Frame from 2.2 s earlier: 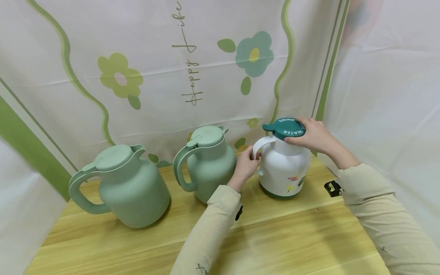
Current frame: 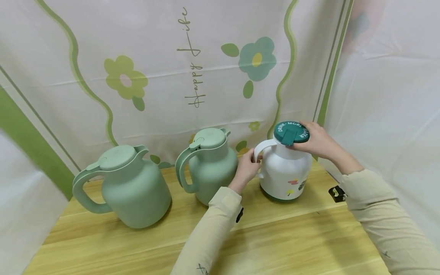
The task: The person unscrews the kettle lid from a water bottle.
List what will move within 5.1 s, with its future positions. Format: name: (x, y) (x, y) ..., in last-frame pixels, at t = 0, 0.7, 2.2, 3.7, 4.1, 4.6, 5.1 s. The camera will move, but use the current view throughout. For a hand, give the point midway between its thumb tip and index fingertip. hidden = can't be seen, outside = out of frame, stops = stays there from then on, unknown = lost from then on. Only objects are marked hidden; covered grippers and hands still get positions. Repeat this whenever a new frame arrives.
right hand: (296, 133) (303, 135) (290, 128) (287, 130) stops

